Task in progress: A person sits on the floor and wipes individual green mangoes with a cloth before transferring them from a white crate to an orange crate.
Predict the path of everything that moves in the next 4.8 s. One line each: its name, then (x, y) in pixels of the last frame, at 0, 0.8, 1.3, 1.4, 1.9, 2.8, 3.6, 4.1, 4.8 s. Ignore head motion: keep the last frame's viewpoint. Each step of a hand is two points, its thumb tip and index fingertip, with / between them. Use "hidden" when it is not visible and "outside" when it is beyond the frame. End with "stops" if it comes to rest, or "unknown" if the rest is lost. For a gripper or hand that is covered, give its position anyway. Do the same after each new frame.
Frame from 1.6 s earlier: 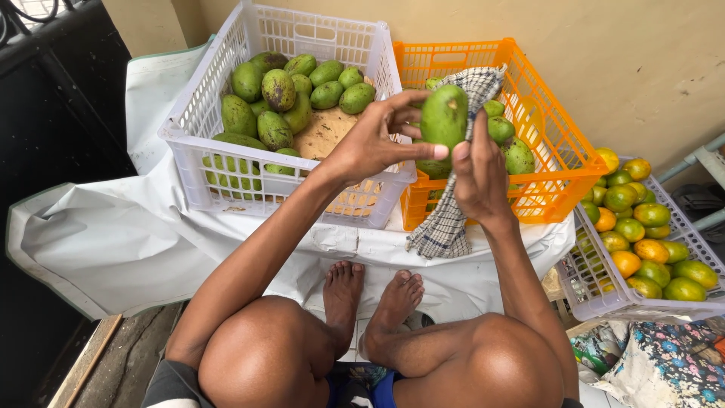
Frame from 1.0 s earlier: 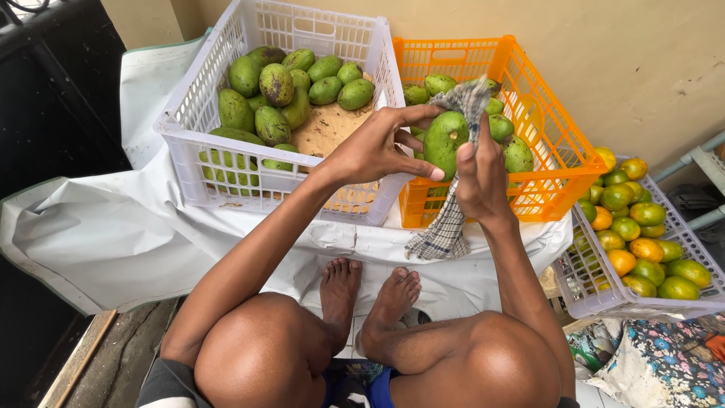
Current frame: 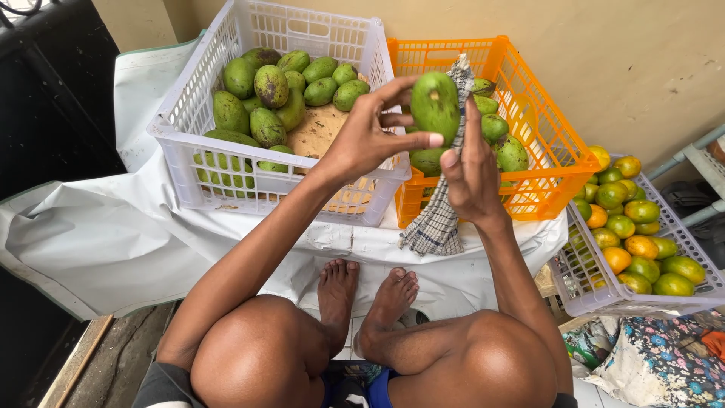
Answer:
green mango: (435, 108) (413, 81) (440, 117) (427, 96) (434, 113) (422, 98) (414, 87) (436, 131) (428, 119)
left hand: (438, 141)/(433, 81) (423, 113)/(406, 62) (433, 150)/(433, 89) (433, 132)/(416, 66) (429, 144)/(430, 91) (413, 137)/(413, 72) (432, 121)/(406, 56) (438, 168)/(432, 102) (443, 152)/(422, 99)
right hand: (449, 154)/(468, 95) (422, 169)/(447, 95) (449, 139)/(451, 105) (433, 152)/(458, 90) (437, 155)/(460, 94) (403, 170)/(425, 98) (429, 158)/(452, 92) (467, 128)/(447, 86) (470, 125)/(453, 101)

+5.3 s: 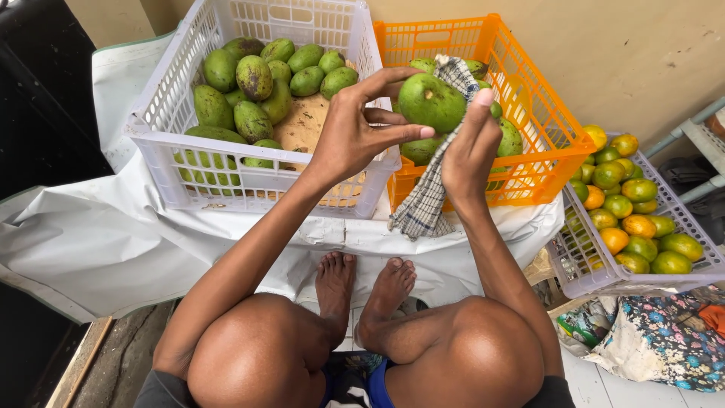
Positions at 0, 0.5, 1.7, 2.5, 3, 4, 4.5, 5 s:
green mango: (431, 103) (414, 111) (421, 105) (420, 120) (405, 91) (403, 85) (423, 119) (406, 93)
checkered cloth: (428, 181) (420, 179) (420, 190) (415, 191) (413, 188) (420, 184) (423, 200) (419, 185)
left hand: (432, 132)/(425, 76) (419, 142)/(412, 79) (427, 135)/(422, 78) (424, 145)/(425, 94) (419, 123)/(408, 69) (422, 110)/(399, 72) (427, 146)/(413, 100) (423, 116)/(402, 77)
right hand: (487, 99)/(468, 135) (424, 140)/(430, 68) (438, 120)/(434, 77) (434, 119)/(424, 74) (411, 145)/(430, 80) (407, 128)/(440, 77) (401, 143)/(427, 121) (402, 116)/(452, 70)

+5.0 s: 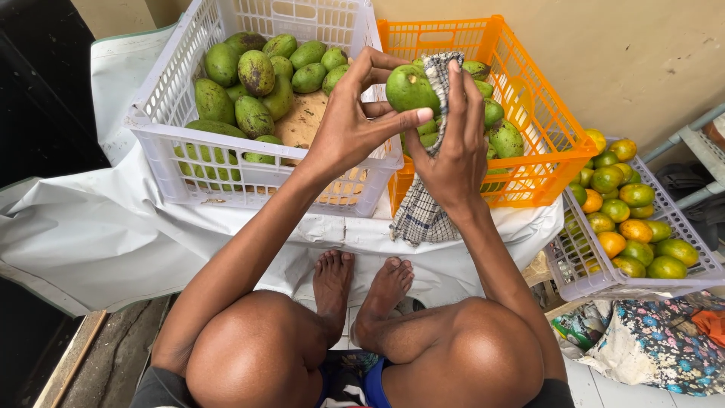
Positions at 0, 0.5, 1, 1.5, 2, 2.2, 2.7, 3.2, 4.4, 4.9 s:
green mango: (412, 91) (428, 107) (422, 118) (412, 109) (419, 98) (404, 78) (419, 93) (429, 127) (422, 129) (418, 73)
left hand: (429, 114)/(409, 75) (433, 130)/(394, 101) (434, 145)/(424, 79) (425, 132)/(410, 76) (426, 131)/(418, 77) (423, 110)/(395, 66) (434, 126)/(420, 70) (431, 155)/(426, 118) (423, 152)/(414, 123) (423, 129)/(411, 64)
right hand: (406, 114)/(458, 69) (470, 113)/(465, 68) (451, 121)/(448, 63) (409, 153)/(439, 69) (434, 127)/(463, 63) (414, 145)/(435, 68) (431, 163)/(453, 76) (452, 145)/(458, 71) (429, 166)/(434, 85) (422, 169)/(421, 95)

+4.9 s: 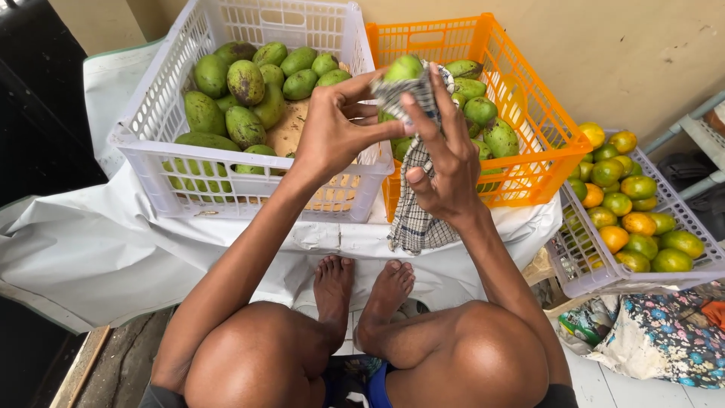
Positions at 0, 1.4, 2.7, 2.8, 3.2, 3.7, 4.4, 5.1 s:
green mango: (403, 77) (397, 85) (425, 107) (419, 100) (421, 113) (396, 78) (438, 134) (395, 82)
checkered cloth: (416, 181) (411, 191) (418, 199) (417, 193) (414, 199) (407, 186) (436, 201) (400, 188)
left hand: (411, 134)/(396, 69) (412, 119)/(403, 70) (427, 142)/(419, 75) (423, 133)/(410, 66) (425, 150)/(418, 75) (411, 109)/(387, 44) (432, 169)/(440, 95) (403, 111)/(387, 47)
right hand: (411, 175)/(407, 100) (406, 145)/(430, 78) (482, 101)/(456, 79) (468, 108)/(441, 84) (465, 123)/(444, 72) (427, 128)/(428, 57) (479, 92)/(480, 59) (389, 158)/(419, 79)

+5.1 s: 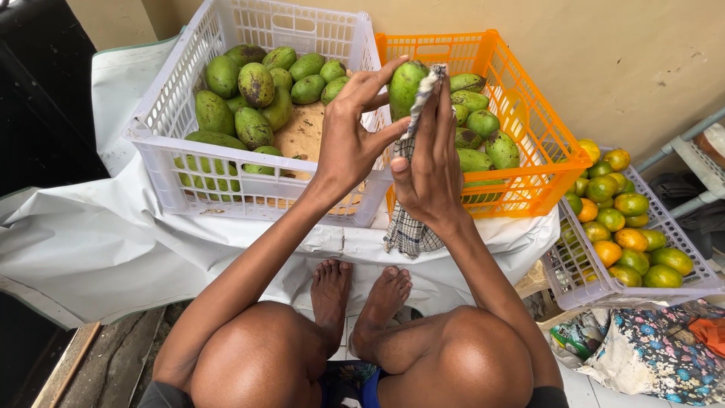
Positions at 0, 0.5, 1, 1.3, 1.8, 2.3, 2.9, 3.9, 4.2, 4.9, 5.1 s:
green mango: (408, 91) (423, 138) (444, 129) (458, 124) (424, 100) (425, 114) (468, 148) (447, 163) (447, 163) (445, 171) (445, 171)
checkered cloth: (408, 193) (416, 203) (427, 201) (441, 207) (446, 193) (481, 211) stops
left hand: (414, 119)/(403, 56) (427, 166)/(432, 109) (436, 163)/(442, 100) (440, 155)/(440, 88) (430, 130)/(417, 70) (431, 140)/(426, 98) (453, 173)/(452, 135) (449, 175)/(442, 153) (449, 179)/(444, 153) (418, 152)/(448, 141) (411, 163)/(452, 149)
right hand: (399, 163)/(430, 89) (466, 119)/(437, 105) (486, 112)/(482, 93) (490, 97)/(454, 73) (509, 101)/(496, 82) (533, 110)/(520, 153) (523, 103)/(508, 147) (512, 101)/(508, 147) (510, 102)/(508, 148) (507, 107)/(515, 145) (511, 105)/(508, 149)

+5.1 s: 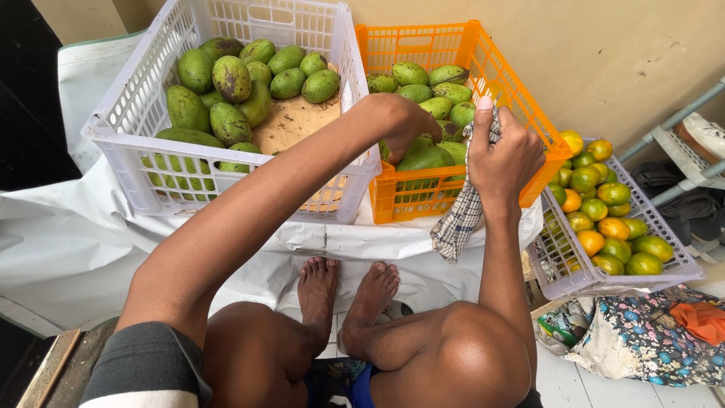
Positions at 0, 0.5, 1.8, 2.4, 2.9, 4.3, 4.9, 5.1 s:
checkered cloth: (461, 204) (460, 205) (463, 205) (464, 203) (464, 204) (468, 195) (463, 155) (456, 159)
green mango: (240, 159) (240, 159) (240, 159) (240, 159) (240, 159) (261, 116) (381, 81) (377, 90)
left hand: (392, 157)/(433, 142) (390, 164)/(437, 146) (383, 158)/(429, 137) (330, 51)/(372, 45) (256, 155)/(217, 141) (281, 123)/(267, 107) (382, 72)/(382, 58) (380, 83)/(381, 67)
right hand: (488, 96)/(487, 141) (481, 95)/(484, 141) (428, 165)/(452, 162) (449, 118)/(471, 147) (441, 122)/(466, 136) (473, 121)/(471, 124) (504, 59)/(499, 105) (441, 81)/(447, 64)

